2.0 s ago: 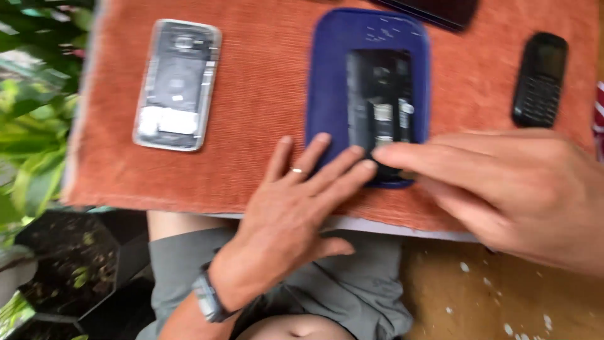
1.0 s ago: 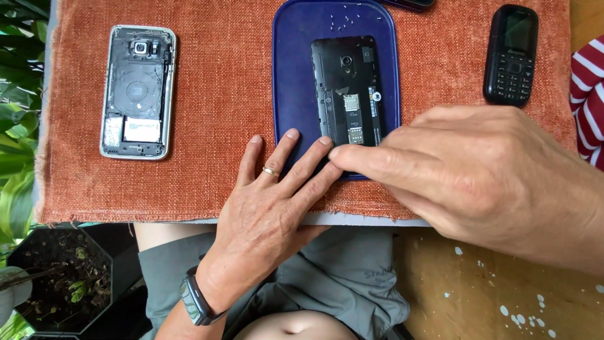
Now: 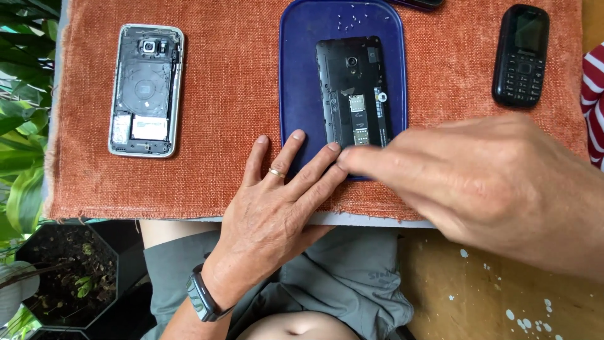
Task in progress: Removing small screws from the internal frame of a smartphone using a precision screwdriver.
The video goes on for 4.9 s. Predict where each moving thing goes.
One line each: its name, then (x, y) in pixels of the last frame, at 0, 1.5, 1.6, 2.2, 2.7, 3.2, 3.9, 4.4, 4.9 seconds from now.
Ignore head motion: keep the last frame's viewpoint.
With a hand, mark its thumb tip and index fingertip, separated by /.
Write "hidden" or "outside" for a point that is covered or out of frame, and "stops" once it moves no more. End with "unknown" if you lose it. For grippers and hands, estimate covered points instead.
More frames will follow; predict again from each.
right hand: (379, 175)/(352, 151) (381, 191)/(347, 161) (371, 182)/(349, 155) (393, 183)/(353, 143) (384, 184)/(340, 163) (375, 178)/(351, 151) (378, 168)/(353, 145) (379, 178)/(350, 160) (384, 178)/(345, 160)

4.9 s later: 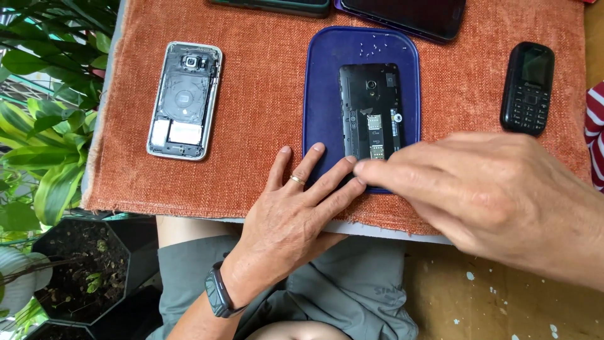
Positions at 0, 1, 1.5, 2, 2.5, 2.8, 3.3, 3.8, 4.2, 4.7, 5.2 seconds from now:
right hand: (402, 187)/(369, 168) (402, 188)/(367, 174) (395, 187)/(436, 196) (401, 190)/(368, 172) (403, 188)/(370, 174) (400, 192)/(394, 162) (396, 188)/(376, 158) (403, 185)/(372, 157) (407, 194)/(366, 162) (408, 194)/(388, 150) (409, 188)/(378, 163)

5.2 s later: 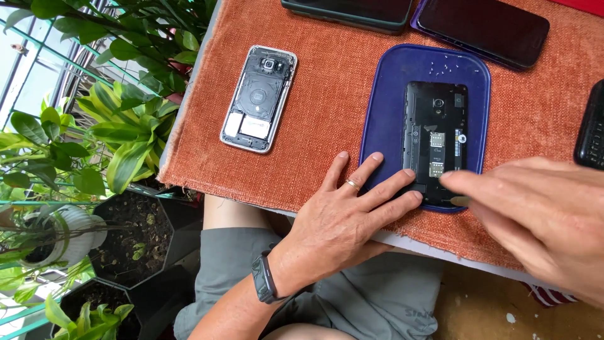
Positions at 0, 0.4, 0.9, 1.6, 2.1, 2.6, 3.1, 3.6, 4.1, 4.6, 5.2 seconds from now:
right hand: (472, 206)/(443, 177) (476, 215)/(437, 187) (454, 202)/(438, 178) (463, 200)/(451, 170) (474, 197)/(459, 172) (484, 213)/(450, 170) (468, 213)/(440, 176) (462, 211)/(468, 204) (474, 211)/(440, 189) (459, 195)/(447, 172) (464, 200)/(441, 177)

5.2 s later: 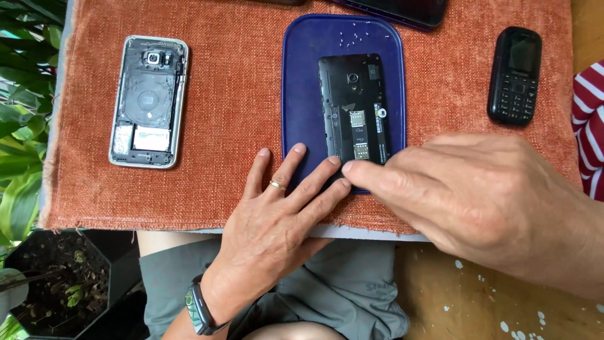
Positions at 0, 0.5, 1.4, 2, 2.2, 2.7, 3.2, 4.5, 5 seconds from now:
right hand: (380, 188)/(351, 169) (394, 200)/(344, 184) (384, 191)/(347, 171) (390, 189)/(389, 183) (396, 194)/(353, 180) (390, 189)/(354, 172) (380, 192)/(350, 163) (401, 177)/(352, 157) (387, 193)/(350, 167)

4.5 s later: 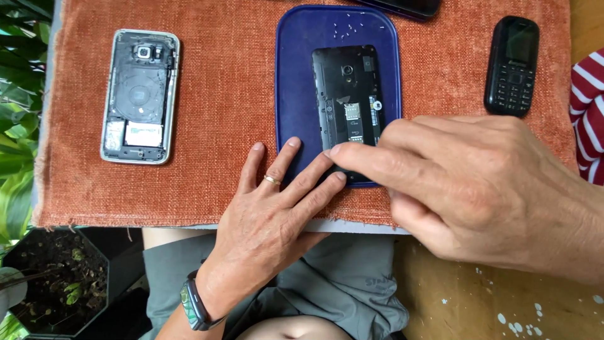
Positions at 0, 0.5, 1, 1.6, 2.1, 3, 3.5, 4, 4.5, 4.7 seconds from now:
right hand: (394, 170)/(344, 150) (380, 186)/(342, 160) (370, 177)/(346, 152) (368, 168)/(352, 143) (372, 170)/(353, 149) (381, 184)/(344, 168) (375, 182)/(343, 162) (375, 175)/(350, 149) (370, 183)/(352, 159) (374, 182)/(343, 161)

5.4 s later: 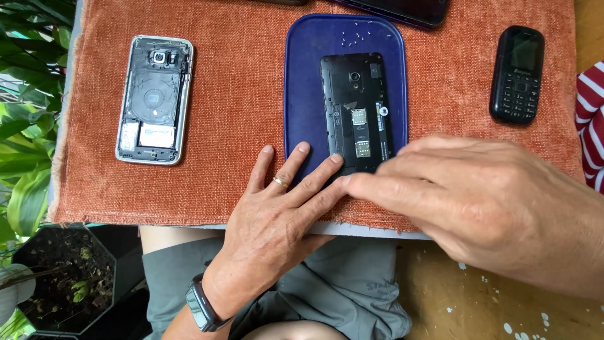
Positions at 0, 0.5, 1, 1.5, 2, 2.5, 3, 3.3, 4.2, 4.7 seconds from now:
right hand: (388, 196)/(354, 178) (391, 188)/(360, 171) (395, 192)/(358, 181) (391, 192)/(357, 177) (385, 194)/(362, 180) (391, 198)/(356, 180) (389, 189)/(363, 171) (395, 186)/(368, 177) (392, 179)/(370, 170) (393, 181)/(371, 168)

